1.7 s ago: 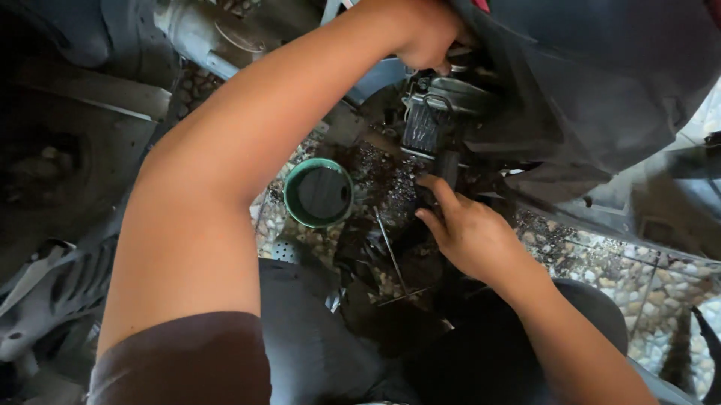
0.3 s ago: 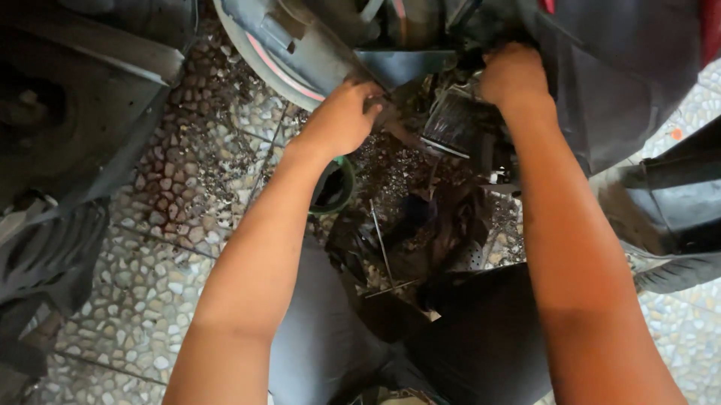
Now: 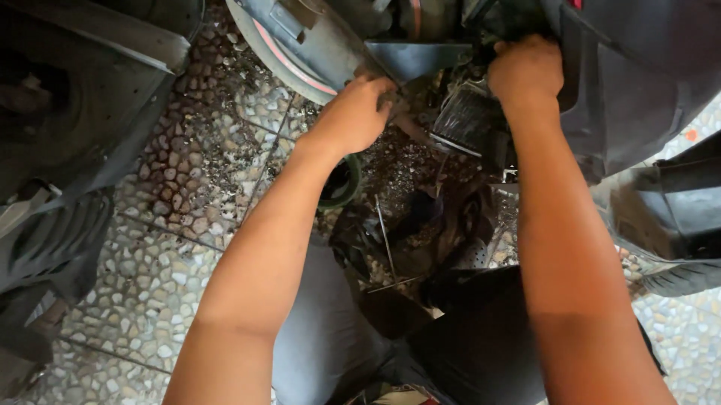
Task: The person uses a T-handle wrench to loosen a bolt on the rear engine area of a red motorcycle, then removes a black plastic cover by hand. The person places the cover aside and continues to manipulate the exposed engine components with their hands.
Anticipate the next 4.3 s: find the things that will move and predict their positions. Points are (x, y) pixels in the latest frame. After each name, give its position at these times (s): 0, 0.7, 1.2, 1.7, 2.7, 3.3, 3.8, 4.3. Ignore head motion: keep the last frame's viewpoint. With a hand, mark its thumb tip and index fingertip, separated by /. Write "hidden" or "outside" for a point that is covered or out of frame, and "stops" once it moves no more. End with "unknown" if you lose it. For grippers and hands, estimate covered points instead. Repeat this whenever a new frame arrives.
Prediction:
left hand: (388, 103)/(392, 87) (400, 110)/(403, 100) (403, 122)/(401, 109) (411, 126)/(410, 115) (423, 125)/(423, 115) (421, 117)/(429, 105) (427, 80)/(439, 76) (444, 93)/(460, 93)
right hand: (495, 43)/(512, 54) (479, 63)/(509, 45) (515, 130)/(524, 119) (520, 148)/(524, 139) (531, 143)/(528, 139) (526, 140)/(521, 137) (530, 143)/(522, 135) (516, 148)/(520, 135)

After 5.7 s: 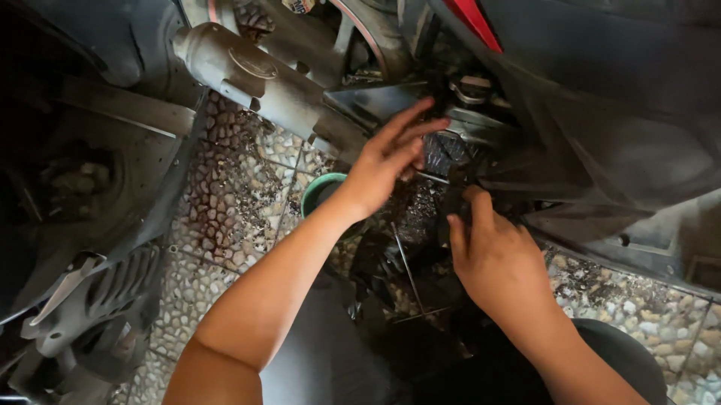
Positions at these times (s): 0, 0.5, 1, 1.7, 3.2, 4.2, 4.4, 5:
dark cloth rag: (434, 245) (434, 245) (434, 245) (434, 245) (443, 234) (378, 257) (364, 265) (396, 215)
left hand: (421, 144)/(428, 99) (395, 123)/(428, 107) (421, 154)/(416, 103) (415, 123)/(426, 102) unknown
right hand: (453, 218)/(469, 198) (456, 218)/(474, 191) (457, 219)/(475, 196) (472, 224)/(491, 191) (432, 258)/(438, 249) (393, 261)/(392, 245) (380, 262)/(383, 249) (442, 236)/(431, 220)

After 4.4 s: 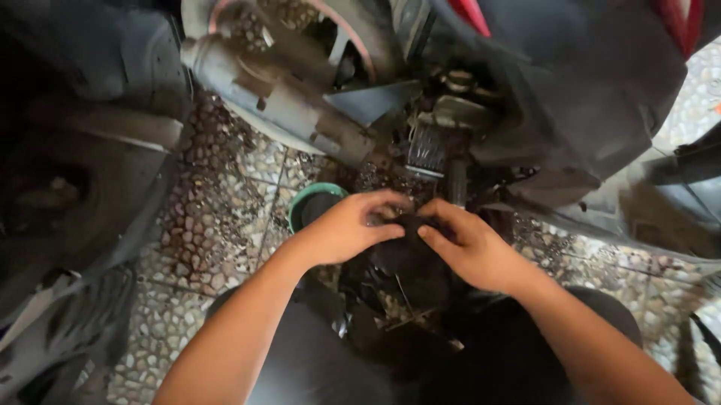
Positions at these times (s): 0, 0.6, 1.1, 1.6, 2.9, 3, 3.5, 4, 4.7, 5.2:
dark cloth rag: (408, 239) (436, 187) (419, 175) (435, 149) (468, 122) (468, 121) (444, 134) (431, 119) (439, 126) (430, 128)
left hand: (401, 232)/(408, 203) (395, 197)/(408, 188) (379, 183)/(385, 173) (409, 146)/(405, 129) (456, 119)/(441, 112) (459, 118)/(444, 109) (436, 117)/(429, 110) (420, 137)/(428, 125) (416, 148)/(450, 125) (408, 158)/(439, 129)
right hand: (423, 233)/(421, 224) (475, 203)/(465, 189) (466, 225)/(454, 201) (465, 177)/(458, 163) (482, 147)/(485, 132) (481, 148)/(486, 131) (484, 147)/(489, 133) (489, 147)/(490, 141) stops

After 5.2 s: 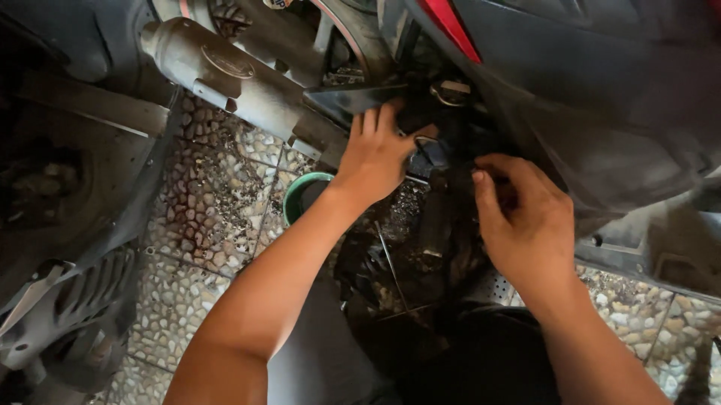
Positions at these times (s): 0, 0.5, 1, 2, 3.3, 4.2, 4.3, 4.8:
dark cloth rag: (426, 121) (415, 124) (421, 125) (421, 134) (423, 143) (419, 134) stops
left hand: (397, 155)/(436, 125) (394, 149)/(403, 111) (420, 141)/(419, 121) (423, 153)/(413, 139) (418, 139)/(412, 133) (421, 150)/(410, 146) (423, 149)/(417, 135) (421, 153)/(420, 134)
right hand: (479, 173)/(483, 163) (478, 176)/(482, 166) (464, 178)/(469, 164) (437, 179)/(443, 159) stops

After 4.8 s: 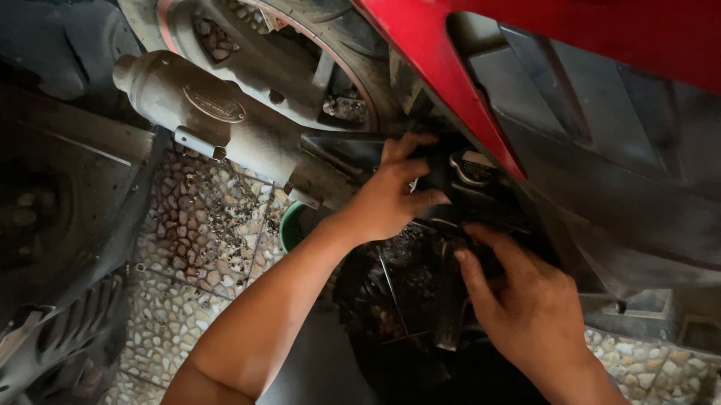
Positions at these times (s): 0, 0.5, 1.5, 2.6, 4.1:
left hand: (441, 202)/(440, 179) (444, 201)/(431, 169) (456, 198)/(436, 177) (449, 200)/(434, 177) (431, 208)/(451, 192)

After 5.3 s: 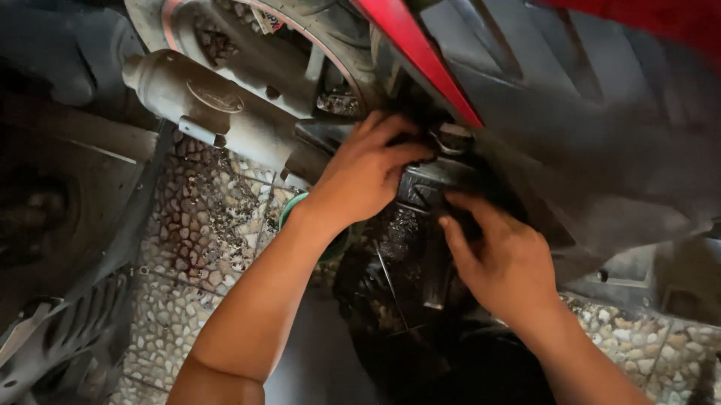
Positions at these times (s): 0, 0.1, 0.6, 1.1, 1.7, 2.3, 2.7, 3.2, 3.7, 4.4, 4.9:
dark cloth rag: (412, 133) (411, 136) (419, 141) (420, 159) (423, 173) stops
left hand: (397, 167)/(431, 151) (392, 170)/(425, 152) (424, 167)/(435, 136) (428, 160)/(429, 140) stops
right hand: (443, 223)/(452, 199) (444, 221)/(454, 197) (444, 241)/(447, 215) (444, 238)/(449, 214) stops

